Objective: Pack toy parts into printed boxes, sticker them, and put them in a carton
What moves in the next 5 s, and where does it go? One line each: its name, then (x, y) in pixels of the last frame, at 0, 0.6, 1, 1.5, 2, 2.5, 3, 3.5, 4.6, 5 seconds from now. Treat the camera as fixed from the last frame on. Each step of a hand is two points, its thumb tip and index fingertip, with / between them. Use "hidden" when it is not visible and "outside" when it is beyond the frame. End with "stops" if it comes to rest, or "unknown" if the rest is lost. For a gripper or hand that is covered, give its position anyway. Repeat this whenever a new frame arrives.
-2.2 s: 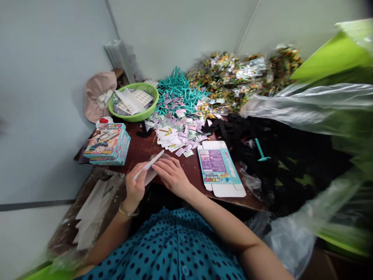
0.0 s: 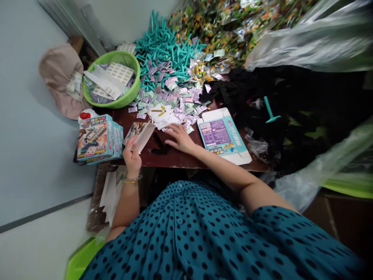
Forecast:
black perforated toy plate: (160, 145) (160, 145) (160, 145) (160, 145) (160, 145) (160, 145) (158, 147) (174, 148) (176, 110) (179, 117)
white picture card: (160, 113) (158, 118) (162, 126) (162, 127) (163, 123) (143, 133) hidden hidden hidden hidden
clear bag of colorful pieces: hidden hidden hidden hidden hidden hidden hidden hidden (174, 123) (178, 130)
teal T-shaped tool: hidden hidden hidden hidden hidden hidden hidden hidden (179, 73) (206, 48)
left hand: (135, 141)/(138, 136) (135, 144)/(139, 138) (132, 141)/(136, 136) (131, 139)/(135, 134) (131, 138)/(135, 133) (129, 137)/(134, 132) (139, 140)/(141, 131) (168, 142)/(177, 138) (170, 113)/(172, 112) (175, 121)/(175, 120)
right hand: (167, 141)/(164, 131) (165, 124)/(166, 125) (172, 119)/(172, 121) (164, 127)/(167, 129) (170, 126)/(168, 125) (148, 134)/(144, 135) (159, 153)/(155, 144) (181, 163)/(173, 157) (181, 77)/(178, 78) (196, 50)/(197, 54)

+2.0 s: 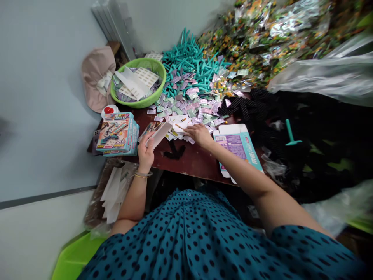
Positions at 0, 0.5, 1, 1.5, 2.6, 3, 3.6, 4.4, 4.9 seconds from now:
black perforated toy plate: (174, 151) (174, 151) (173, 151) (191, 155) (196, 118) (200, 125) (201, 139) (203, 158) (197, 156)
white picture card: (180, 128) (163, 135) hidden hidden hidden hidden hidden hidden hidden
clear bag of colorful pieces: hidden hidden hidden hidden (192, 130) (195, 137) (205, 150) (202, 155) (204, 158)
teal T-shaped tool: hidden hidden hidden hidden (202, 85) (232, 66) (202, 149) (202, 153) (209, 152)
left hand: (152, 137)/(155, 133) (150, 136)/(154, 132) (158, 140)/(160, 133) (185, 148)/(193, 145) (189, 120)/(190, 119) (195, 128)/(193, 127) (211, 141)/(205, 136) (203, 147)/(197, 142) (199, 149)/(195, 148)
right hand: (186, 133)/(184, 131) (166, 136)/(162, 137) (172, 157)/(169, 147) (195, 170)/(188, 163) (203, 88)/(200, 89) (223, 67)/(222, 70) (200, 125)/(195, 127) (209, 154)/(207, 145) (213, 156)/(211, 151)

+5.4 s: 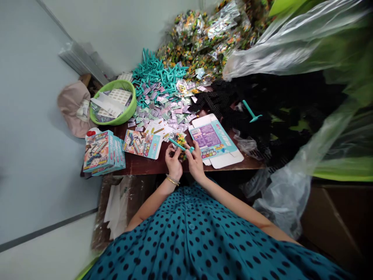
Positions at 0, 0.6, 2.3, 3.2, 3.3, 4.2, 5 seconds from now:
printed toy box: (142, 145) (142, 143) (162, 149) (167, 148) (169, 151) (161, 152) (154, 154)
clear bag of colorful pieces: (181, 145) (188, 142) hidden hidden hidden hidden hidden
teal T-shaped tool: (181, 146) (187, 145) (168, 144) (169, 147) hidden hidden hidden
left hand: (180, 148)/(173, 153) (167, 157)/(161, 144) (140, 149)/(145, 135) (155, 152)/(154, 142) (154, 153)/(157, 143) (146, 152)/(143, 138) (149, 151)/(152, 140)
right hand: (187, 150)/(184, 145) (193, 139)/(199, 127) (166, 138)/(166, 125) (161, 161)/(161, 159) (161, 164)/(163, 159) (172, 141)/(166, 131) (164, 147)/(157, 143)

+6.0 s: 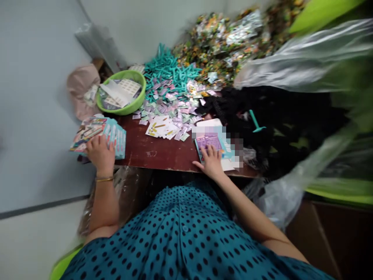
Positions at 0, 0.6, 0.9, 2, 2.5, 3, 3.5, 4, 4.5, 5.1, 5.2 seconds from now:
printed toy box: (213, 144) (185, 146) (178, 156) (164, 153) (167, 168) (171, 169) (164, 172) (162, 149) (155, 155) hidden hidden
left hand: (112, 140)/(107, 131) (184, 146)/(182, 143) (174, 149)/(173, 146) (157, 145)/(146, 135) (155, 152)/(156, 147) (160, 156)/(162, 147) (156, 163)/(156, 160) (143, 152)/(141, 143) (170, 168)/(168, 158) unknown
right hand: (195, 159)/(201, 146) (188, 158)/(193, 144) (179, 155)/(186, 139) (175, 154)/(173, 145) (170, 147)/(168, 145) (168, 153)/(163, 151) (173, 160)/(169, 157) (153, 155)/(149, 143) (185, 173)/(181, 166) (157, 129)/(156, 125) (157, 130)/(156, 125)

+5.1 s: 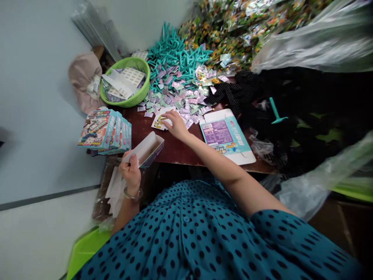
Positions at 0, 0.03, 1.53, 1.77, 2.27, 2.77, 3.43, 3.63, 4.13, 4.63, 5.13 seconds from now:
printed toy box: hidden hidden (152, 133) (156, 128) (151, 109) (159, 128) stops
clear bag of colorful pieces: hidden hidden hidden hidden hidden (215, 57) (182, 112) (192, 119) (206, 129) (184, 137) (151, 147)
black perforated toy plate: hidden hidden hidden hidden hidden hidden hidden hidden (239, 105) (190, 135) (155, 150)
right hand: (162, 123)/(160, 119) (162, 124)/(161, 119) (166, 83)/(160, 83) (186, 66)/(184, 67) (162, 102)/(156, 102) (221, 52)/(218, 53) (198, 100)/(195, 103) (245, 95)/(249, 89) (238, 107)/(234, 101) (201, 128)/(196, 128) (201, 66)/(199, 69)

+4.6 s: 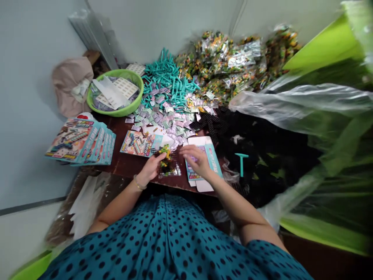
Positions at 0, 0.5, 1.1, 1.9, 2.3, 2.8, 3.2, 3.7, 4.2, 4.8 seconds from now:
clear bag of colorful pieces: (167, 160) (134, 163) (143, 155) (141, 154) (137, 159) (141, 157) (149, 159) (176, 156) (171, 155) (164, 153)
black perforated toy plate: (173, 159) (137, 166) (145, 157) (146, 154) (141, 161) (144, 159) (151, 164) (174, 158) (173, 153) (166, 150)
teal T-shaped tool: (241, 163) (241, 163) (241, 163) (241, 163) (241, 163) (241, 163) (242, 161) (180, 154) (169, 148) (164, 146)
left hand: (168, 153)/(169, 153) (133, 158)/(134, 156) (142, 154)/(141, 152) (141, 151)/(142, 150) (136, 156)/(137, 154) (141, 156)/(141, 154) (148, 157)/(149, 151) (179, 156)/(177, 153) (177, 158)/(173, 149) (143, 147)/(147, 140)
right hand: (183, 155)/(179, 153) (191, 94)/(189, 95) (196, 97)/(195, 93) (171, 129)/(169, 130) (180, 111)/(179, 111) (205, 125)/(204, 123) (240, 154)/(245, 157) (188, 159)/(188, 160) (177, 158)/(175, 151) (167, 150)/(167, 140)

